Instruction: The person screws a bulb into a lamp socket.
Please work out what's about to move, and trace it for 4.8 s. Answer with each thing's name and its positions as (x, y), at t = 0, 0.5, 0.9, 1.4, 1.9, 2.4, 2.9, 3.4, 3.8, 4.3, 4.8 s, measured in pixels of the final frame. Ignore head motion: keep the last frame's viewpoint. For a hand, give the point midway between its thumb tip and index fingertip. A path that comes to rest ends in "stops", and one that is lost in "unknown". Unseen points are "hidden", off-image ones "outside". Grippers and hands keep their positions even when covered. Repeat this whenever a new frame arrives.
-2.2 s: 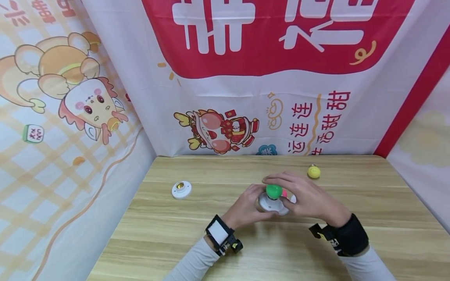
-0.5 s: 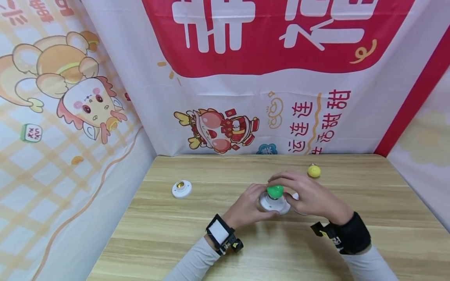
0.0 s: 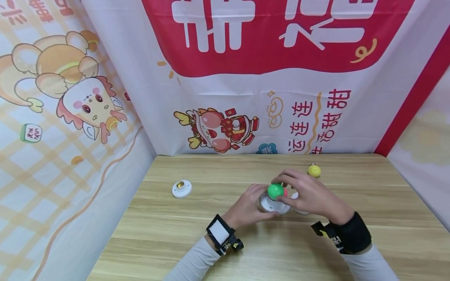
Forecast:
green light bulb: (275, 191) (275, 191) (273, 188) (274, 190) (275, 190) (275, 190) (275, 189) (271, 186) (271, 185) (269, 185) (262, 185)
white lamp socket: (270, 202) (270, 203) (269, 200) (269, 201) (270, 201) (270, 201) (270, 201) (266, 198) (266, 198) (264, 198) (258, 197)
left hand: (273, 201) (274, 201) (271, 198) (271, 198) (272, 199) (272, 198) (272, 197) (271, 196) (272, 195) (270, 195) (258, 193)
right hand: (271, 193) (270, 191) (270, 191) (269, 191) (270, 192) (267, 193) (266, 193) (264, 190) (263, 188) (262, 189) (256, 187)

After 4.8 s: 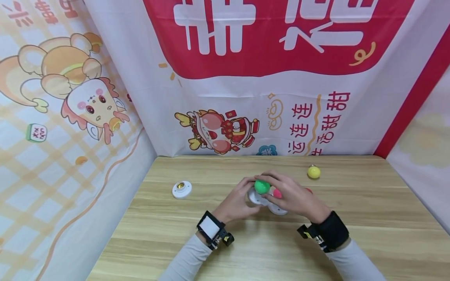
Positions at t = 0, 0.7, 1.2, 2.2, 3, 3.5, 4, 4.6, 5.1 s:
green light bulb: (262, 186) (255, 192) stops
left hand: (258, 194) (255, 197) (256, 200) (243, 191) (194, 179) (184, 184) (182, 189) (183, 188) (186, 185)
right hand: (255, 188) (252, 193) (252, 195) (275, 180) (307, 170) (307, 171) (309, 173) (308, 172) (308, 168)

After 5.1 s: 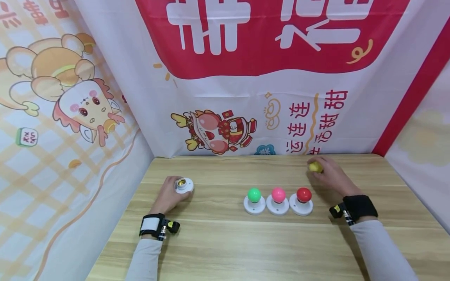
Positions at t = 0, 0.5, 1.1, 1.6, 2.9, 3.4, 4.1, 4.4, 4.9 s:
yellow light bulb: (316, 167) (310, 164) (301, 163) (292, 165) (268, 175) (261, 182) (263, 183) stops
white lamp socket: (184, 186) (193, 181) (206, 181) (217, 182) (256, 192) (256, 196) (259, 196) stops
left hand: (183, 186) (193, 181) (206, 181) (219, 182) (256, 192) (259, 193) (261, 194) stops
right hand: (306, 168) (302, 164) (292, 165) (283, 167) (263, 176) (256, 184) (256, 185) stops

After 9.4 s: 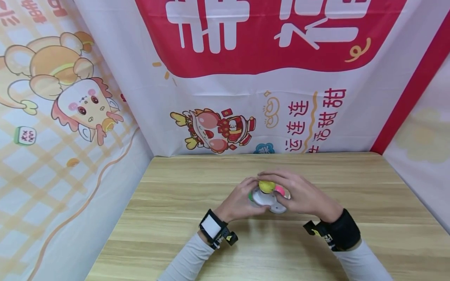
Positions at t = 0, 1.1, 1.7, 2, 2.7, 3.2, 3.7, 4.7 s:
yellow light bulb: (266, 186) (266, 184) (265, 183) (265, 180) (261, 179) (253, 177) (238, 184) (230, 193)
white lamp socket: (263, 198) (262, 197) (260, 194) (260, 192) (257, 191) (248, 189) (234, 196) (231, 205)
left hand: (264, 194) (264, 194) (263, 191) (263, 189) (261, 188) (250, 186) (236, 192) (231, 198)
right hand: (263, 185) (259, 185) (259, 184) (257, 181) (253, 180) (247, 179) (234, 186) (227, 194)

